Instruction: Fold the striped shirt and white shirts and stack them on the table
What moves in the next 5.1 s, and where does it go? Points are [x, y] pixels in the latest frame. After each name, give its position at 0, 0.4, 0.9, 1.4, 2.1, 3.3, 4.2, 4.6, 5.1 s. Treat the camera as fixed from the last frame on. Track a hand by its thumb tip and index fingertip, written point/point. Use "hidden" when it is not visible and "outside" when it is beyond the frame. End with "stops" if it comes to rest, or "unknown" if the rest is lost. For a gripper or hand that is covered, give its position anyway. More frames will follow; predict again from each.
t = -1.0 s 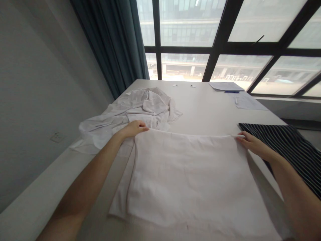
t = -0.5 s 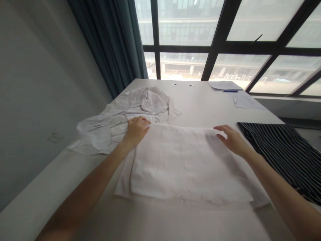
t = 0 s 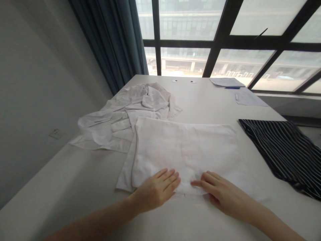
left hand: [175, 191]/[181, 181] [174, 202]/[180, 189] [174, 196]/[178, 194] [178, 201]/[184, 173] [160, 203]/[166, 171] [137, 165]/[139, 155] [139, 150]/[143, 141] [168, 162]/[174, 151] [157, 159]/[161, 145]
right hand: [214, 193]/[192, 186] [206, 200]/[194, 194] [208, 179]/[202, 182] [195, 189]/[187, 170] [208, 201]/[200, 176] unknown

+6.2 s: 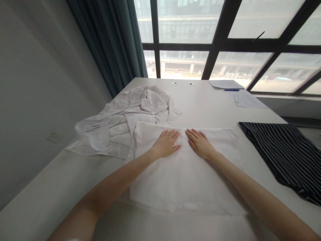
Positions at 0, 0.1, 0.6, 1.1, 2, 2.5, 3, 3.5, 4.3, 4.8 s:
left hand: [180, 145]/[180, 134] [181, 145]/[180, 133] [172, 139]/[170, 129] [157, 131]/[158, 122] [143, 123]/[140, 124] [139, 123]/[136, 124] [140, 124]/[138, 124] [136, 127]/[134, 127] [170, 143]/[172, 134] [158, 139]/[158, 129]
right hand: [189, 141]/[185, 132] [189, 141]/[186, 132] [197, 138]/[197, 129] [219, 133]/[218, 129] [230, 128]/[230, 126] [234, 128]/[234, 127] unknown

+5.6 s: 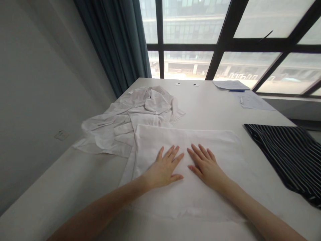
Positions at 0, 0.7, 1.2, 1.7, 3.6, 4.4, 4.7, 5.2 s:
partly folded white shirt: [190, 171] [190, 171] [190, 171] [190, 171] hidden [179, 176] [177, 177] [172, 177]
left hand: [182, 175]/[183, 155] [162, 181]/[166, 162] [176, 211]/[186, 186] [170, 216]/[180, 189] [172, 184]/[179, 167] [160, 123]/[164, 124] [163, 134]/[160, 131] [159, 136]/[157, 133]
right hand: [191, 164]/[188, 149] [215, 176]/[213, 158] [199, 205]/[193, 178] [212, 208]/[204, 183] unknown

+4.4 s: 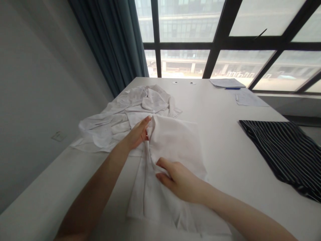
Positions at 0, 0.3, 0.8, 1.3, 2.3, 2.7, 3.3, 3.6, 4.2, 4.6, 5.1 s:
partly folded white shirt: [176, 171] [173, 172] [168, 173] [168, 175] [166, 176] [167, 175] [171, 177] stops
left hand: [155, 120]/[160, 122] [159, 131]/[156, 128] [155, 133]/[154, 131] [153, 136]/[149, 136] [148, 157]/[145, 149] [137, 179]/[139, 161] [163, 182]/[169, 169] [157, 129]/[159, 125] [163, 131]/[160, 130] [159, 130]/[159, 130] [169, 141]/[174, 134]
right hand: [158, 176]/[155, 173] [159, 194]/[152, 179] [182, 239]/[161, 211] [189, 223]/[169, 210] [181, 224]/[168, 205] [181, 235]/[166, 214] [190, 136]/[185, 128] [180, 126]/[181, 132] [184, 133]/[183, 131] [185, 135]/[183, 131] [179, 157]/[177, 144]

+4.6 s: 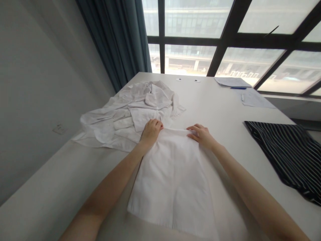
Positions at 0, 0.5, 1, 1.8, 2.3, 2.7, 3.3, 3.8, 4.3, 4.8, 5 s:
left hand: [162, 128]/[162, 127] [172, 140]/[177, 133] [172, 140]/[175, 131] [161, 133]/[164, 126] [154, 128]/[152, 127] [154, 123]/[153, 123] [156, 131]/[155, 127] [156, 139]/[157, 129] [151, 133]/[149, 128] [153, 135]/[147, 136] [152, 134]/[147, 136]
right hand: [189, 134]/[187, 130] [183, 156]/[181, 142] [178, 178]/[174, 158] [190, 197]/[178, 193] [193, 130]/[190, 129] [193, 129]/[191, 129] [194, 130]/[191, 129] [192, 132]/[189, 132] stops

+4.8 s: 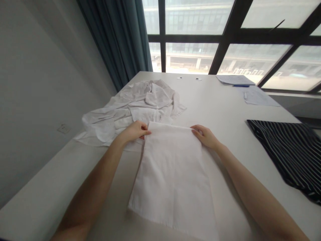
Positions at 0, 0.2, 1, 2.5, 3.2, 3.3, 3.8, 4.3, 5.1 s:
left hand: [153, 135]/[147, 135] [152, 134]/[147, 135] [151, 130]/[148, 128] [160, 138]/[164, 130] [158, 138]/[163, 131] [156, 139]/[161, 131] [141, 166]/[138, 169] [139, 174]/[136, 179] [168, 203]/[182, 188]
right hand: [192, 130]/[189, 131] [192, 131]/[189, 131] [191, 133]/[189, 129] [152, 200]/[148, 171] outside/[136, 224] [165, 230]/[149, 210] [198, 180]/[191, 162] [190, 168]/[187, 153] [188, 149]/[185, 137]

